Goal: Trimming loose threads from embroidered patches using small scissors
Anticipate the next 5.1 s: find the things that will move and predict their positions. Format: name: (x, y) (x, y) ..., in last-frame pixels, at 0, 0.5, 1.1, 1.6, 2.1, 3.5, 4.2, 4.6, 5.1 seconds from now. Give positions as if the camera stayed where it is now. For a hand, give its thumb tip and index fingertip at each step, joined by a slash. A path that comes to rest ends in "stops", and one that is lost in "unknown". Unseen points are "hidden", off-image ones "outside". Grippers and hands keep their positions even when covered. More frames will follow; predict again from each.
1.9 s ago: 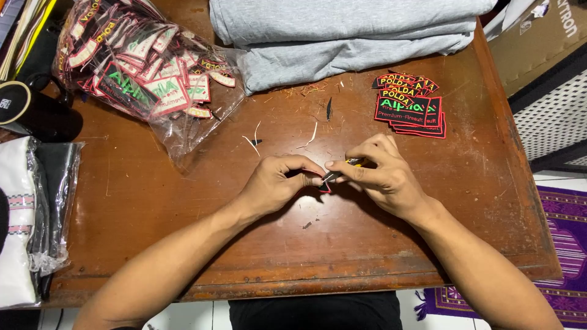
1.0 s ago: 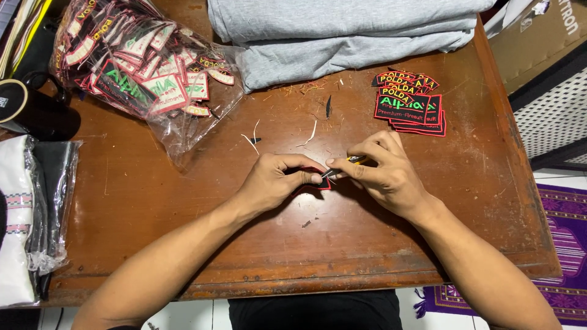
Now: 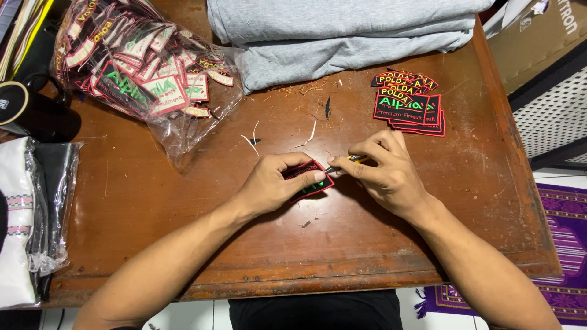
black and red embroidered Alpha patch: (308, 180) (305, 176) (305, 177) (306, 181) (309, 188) (316, 164) (322, 125) (322, 126) (319, 132)
yellow thread snips: (349, 162) (361, 149) (354, 155) (349, 163) (351, 162) (373, 157) (360, 146) (358, 149) (356, 154)
left hand: (328, 176)/(326, 174) (327, 172)/(327, 171) (318, 158)/(319, 164) (320, 170)/(321, 163) (317, 164)/(323, 168) (310, 155)/(312, 149) (305, 148)/(297, 127) (308, 151)/(307, 142) (312, 155)/(312, 147)
right hand: (343, 171)/(334, 163) (353, 156)/(348, 148) (344, 163)/(338, 144) (339, 173)/(332, 151) (341, 171)/(336, 150) (347, 154)/(349, 170) (353, 152)/(347, 133) (351, 159)/(339, 143) (350, 172)/(339, 150)

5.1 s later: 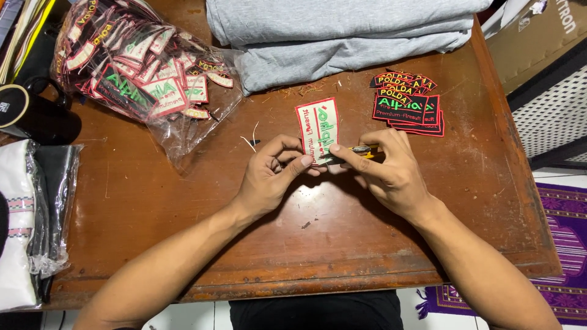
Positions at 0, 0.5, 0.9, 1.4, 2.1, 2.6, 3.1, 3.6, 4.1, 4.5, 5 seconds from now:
black and red embroidered Alpha patch: (318, 133) (317, 133) (318, 133) (317, 133) (309, 121) (317, 128) (318, 127) (316, 126) (318, 128) stops
yellow thread snips: (355, 155) (355, 156) (354, 156) (353, 156) (381, 130) (365, 141) (347, 160) (357, 149) stops
left hand: (311, 156)/(311, 148) (312, 159)/(311, 151) (312, 158)/(311, 151) (313, 160)/(311, 153) (301, 147)/(299, 139) (304, 151)/(304, 143) (304, 152)/(305, 144) stops
right hand: (350, 173)/(338, 151) (349, 174)/(336, 154) (349, 173)/(335, 155) (348, 171)/(335, 157) (371, 132)/(371, 118) (363, 150)/(353, 134) (347, 162)/(333, 159) (354, 154)/(342, 144) (350, 157)/(337, 147) stops

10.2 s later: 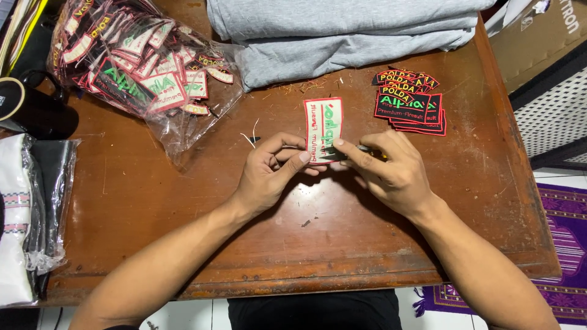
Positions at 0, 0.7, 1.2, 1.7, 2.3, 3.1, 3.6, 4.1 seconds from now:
black and red embroidered Alpha patch: (324, 131) (340, 150) (331, 156) (340, 157) (341, 156) (327, 157) (332, 149) (289, 122)
yellow thread snips: (354, 153) (381, 144) (375, 158) (381, 143) (382, 143) (372, 155) (374, 140) (350, 154)
left hand: (309, 154)/(312, 147) (320, 165)/(324, 160) (312, 151)/(311, 126) (303, 152)/(311, 129) (315, 168)/(318, 136) (310, 153)/(311, 143) (320, 164)/(322, 157) (297, 143)/(302, 126)
right hand: (347, 161)/(338, 144) (350, 144)/(357, 168) (348, 163)/(347, 155) (358, 147)/(360, 136) (359, 146)/(360, 134) (345, 162)/(346, 127) (351, 141)/(352, 141) (340, 158)/(334, 129)

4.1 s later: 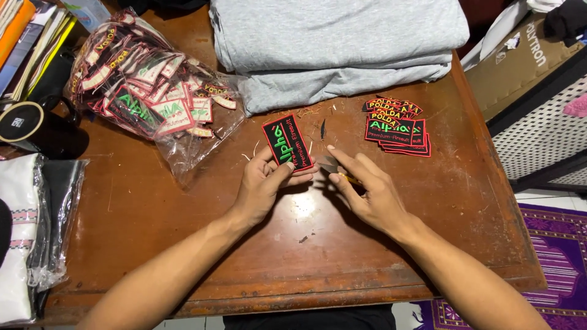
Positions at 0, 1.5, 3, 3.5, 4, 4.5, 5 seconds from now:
black and red embroidered Alpha patch: (288, 145) (293, 166) (294, 159) stops
left hand: (295, 164)/(300, 149) (316, 171)/(317, 169) (305, 170)/(303, 167) (310, 172)/(308, 168) (312, 170)/(312, 170) stops
right hand: (334, 178)/(328, 152) (338, 177)/(333, 158) (344, 177)/(336, 161) (342, 179)/(331, 164) (341, 182)/(330, 167) stops

